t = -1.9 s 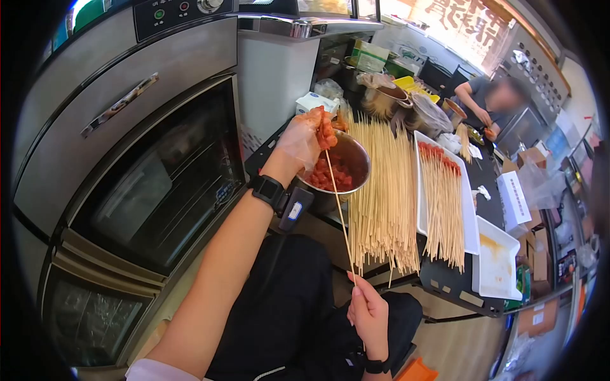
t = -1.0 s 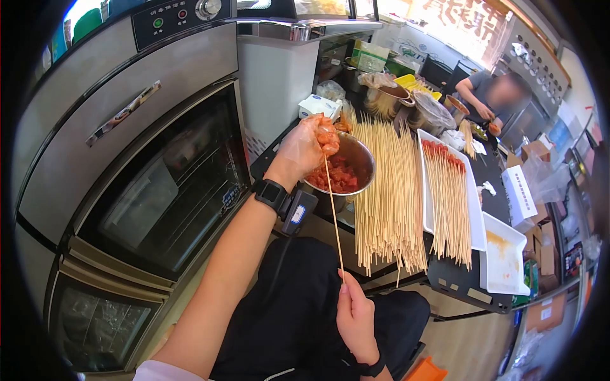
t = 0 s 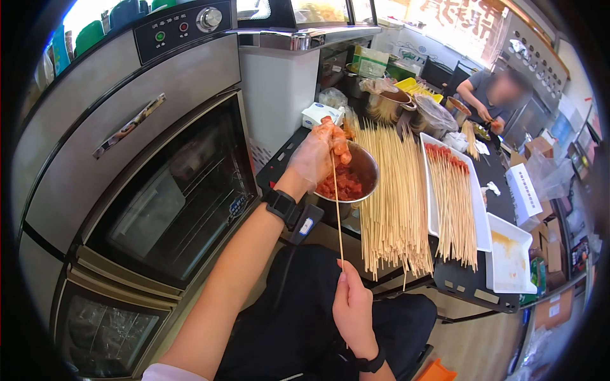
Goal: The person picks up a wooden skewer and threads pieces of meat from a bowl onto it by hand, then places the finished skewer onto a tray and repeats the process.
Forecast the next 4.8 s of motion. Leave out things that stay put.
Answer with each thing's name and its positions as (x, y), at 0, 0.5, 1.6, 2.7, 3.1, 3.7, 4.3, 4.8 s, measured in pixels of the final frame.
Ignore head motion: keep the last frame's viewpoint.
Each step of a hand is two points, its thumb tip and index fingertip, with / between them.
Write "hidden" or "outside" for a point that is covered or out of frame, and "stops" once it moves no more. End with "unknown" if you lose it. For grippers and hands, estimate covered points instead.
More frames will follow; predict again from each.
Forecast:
wooden skewer: (339, 227) (344, 229) (344, 237) (382, 233) (383, 231) (383, 239) (403, 230) (459, 205)
handful of raw meat pieces: (335, 135) (326, 133) (331, 143) (363, 138) (367, 140) (360, 144) (346, 130) (352, 142)
left hand: (331, 121)/(333, 135) (316, 115)/(333, 119) (335, 130)/(330, 138) (372, 159)/(371, 129) (378, 160)/(376, 127) (366, 150)/(370, 141) (348, 125)/(357, 118) (361, 135)/(365, 140)
right hand: (342, 277)/(341, 263) (350, 274)/(347, 261) (348, 274)/(345, 262) (385, 268)/(374, 260) (391, 279)/(378, 270) (391, 291)/(377, 278) (401, 270)/(393, 257) (458, 215)/(457, 212)

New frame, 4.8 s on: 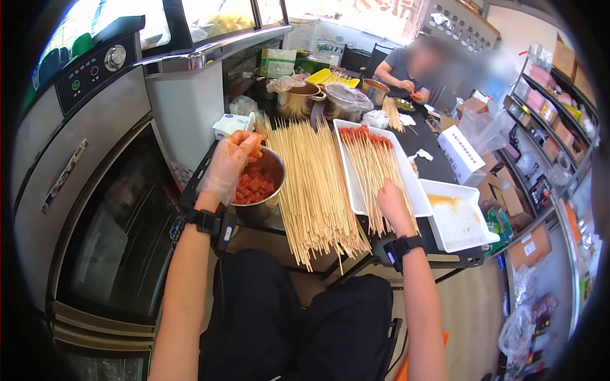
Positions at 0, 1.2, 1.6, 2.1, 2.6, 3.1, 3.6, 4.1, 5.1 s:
wooden skewer: hidden (339, 158) (335, 158) (311, 187) (305, 208) (290, 235) (284, 243) (268, 243) (245, 238)
handful of raw meat pieces: (249, 145) (251, 158) (250, 158) (244, 157) (242, 150) (244, 151) (247, 151) (245, 152) (242, 152)
left hand: (254, 137)/(262, 140) (256, 152)/(257, 150) (255, 149)/(259, 157) (245, 146)/(247, 148) (237, 137)/(244, 137) (238, 140)/(248, 141) (240, 140)/(251, 144) (242, 139)/(249, 145) (235, 139)/(243, 146)
right hand: (384, 189)/(383, 185) (336, 188)/(339, 185) (332, 208)/(323, 197) (319, 225)/(310, 209) (304, 247)/(297, 226) (294, 258)/(290, 236) (286, 255)/(280, 237) (270, 267)/(273, 237) (242, 249)/(245, 220)

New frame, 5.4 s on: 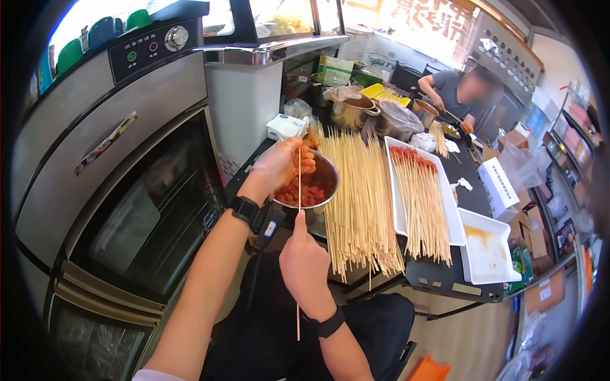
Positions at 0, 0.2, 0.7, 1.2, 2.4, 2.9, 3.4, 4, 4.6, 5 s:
wooden skewer: (299, 233) (362, 216) (412, 193) hidden hidden hidden hidden hidden hidden hidden
wooden skewer: hidden hidden hidden hidden (391, 161) (418, 158) (351, 208) (353, 211) (369, 218) (324, 249)
handful of raw meat pieces: (303, 156) (294, 161) (303, 164) (299, 159) (300, 153) (301, 158) (300, 153) (302, 153) (296, 149) (290, 146)
left hand: (298, 139)/(307, 148) (292, 144)/(304, 154) (302, 154)/(308, 156) (302, 142)/(309, 155) (295, 134)/(313, 150) (305, 167)/(312, 160) (305, 149)/(316, 142) (310, 144)/(316, 145) (289, 135)/(303, 139) (287, 133)/(298, 134)
right hand: (295, 239)/(304, 215) (355, 218)/(367, 198) (406, 196)/(406, 191) (368, 203)/(371, 202) (389, 221)/(384, 205) (371, 229)/(367, 211) (350, 249)/(339, 237) (342, 254)/(332, 241) (349, 254)/(345, 238) (331, 273)/(323, 254)

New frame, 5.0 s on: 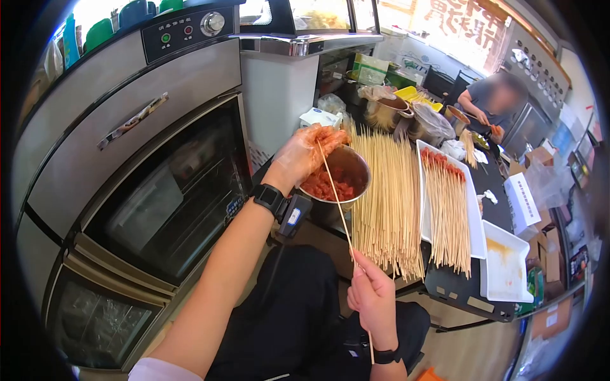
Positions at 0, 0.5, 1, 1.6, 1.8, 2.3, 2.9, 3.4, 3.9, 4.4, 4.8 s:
wooden skewer: (350, 246) (341, 248) (326, 240) (305, 234) (319, 237) (333, 242) (336, 243) (340, 247) (339, 246) (332, 240) (333, 237)
left hand: (321, 126)/(332, 127) (320, 127)/(330, 128) (308, 127)/(317, 123) (303, 123)/(311, 121) (316, 124)/(323, 127) (322, 125)/(333, 129) (323, 129)/(335, 132) (331, 137)/(337, 141) (331, 141)/(339, 146) (332, 135)/(341, 145) (334, 140)/(342, 152)
right hand: (353, 271)/(348, 251) (343, 270)/(344, 246) (320, 266)/(335, 235) (296, 268)/(314, 231) (317, 272)/(327, 241) (332, 285)/(341, 254) (335, 285)/(346, 255) (343, 286)/(349, 255) (341, 286)/(348, 256) (330, 280)/(339, 251) (329, 273)/(341, 244)

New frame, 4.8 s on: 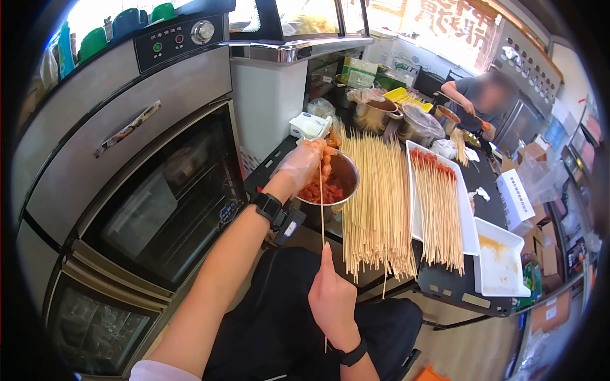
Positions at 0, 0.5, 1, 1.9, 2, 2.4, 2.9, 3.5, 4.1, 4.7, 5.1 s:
wooden skewer: (323, 238) (414, 224) (430, 209) hidden hidden hidden hidden hidden hidden hidden hidden
wooden skewer: hidden hidden hidden hidden hidden hidden (391, 208) (409, 180) (340, 207) (340, 225) (344, 240)
handful of raw meat pieces: (322, 149) (412, 144) (423, 158) hidden hidden hidden hidden hidden hidden hidden hidden
handful of raw meat pieces: hidden hidden hidden hidden hidden hidden (337, 188) (338, 173) (319, 143) (305, 136) (324, 148)
left hand: (323, 144)/(331, 155) (322, 131)/(334, 156) (332, 139)/(337, 163) (326, 169)/(324, 166) (330, 185)/(327, 181) (330, 191)/(325, 188) (333, 197)/(337, 197) (336, 171)/(328, 175) (310, 125)/(326, 137) (304, 124)/(309, 127) (326, 136)/(331, 143)
right hand: (321, 274)/(331, 244) (409, 241)/(417, 222) (426, 210)/(429, 199) (412, 202)/(415, 206) (391, 206)/(396, 208) (381, 212)/(384, 211) (385, 226)/(389, 223) (404, 199)/(407, 197) (355, 274)/(349, 262) (370, 302)/(363, 294) (354, 307)/(351, 286)

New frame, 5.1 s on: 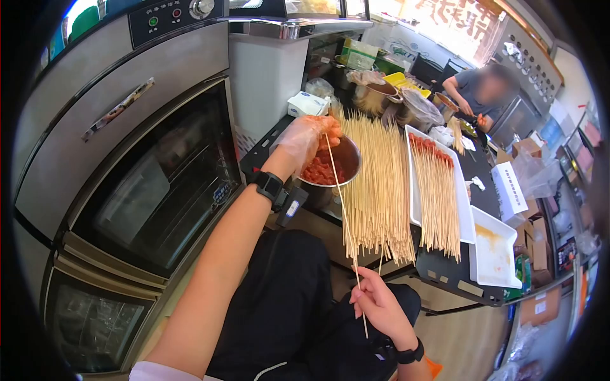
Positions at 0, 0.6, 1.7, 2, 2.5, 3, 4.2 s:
wooden skewer: (347, 224) (355, 233) (348, 245) (342, 241) (348, 232) (446, 201) hidden
handful of raw meat pieces: (327, 128) (338, 143) (339, 139) (335, 134) (333, 134) (436, 143) hidden
left hand: (330, 116)/(335, 123) (343, 148)/(350, 147) (346, 137)/(351, 142) (341, 131)/(345, 137) (341, 129)/(344, 136) (343, 121)/(336, 117) (327, 145)/(330, 144)
right hand: (358, 293)/(354, 271) (352, 209)/(342, 200) (345, 209)/(338, 199) (341, 198)/(336, 191) (348, 197)/(351, 189) (446, 240)/(444, 229) (391, 181)/(394, 181)

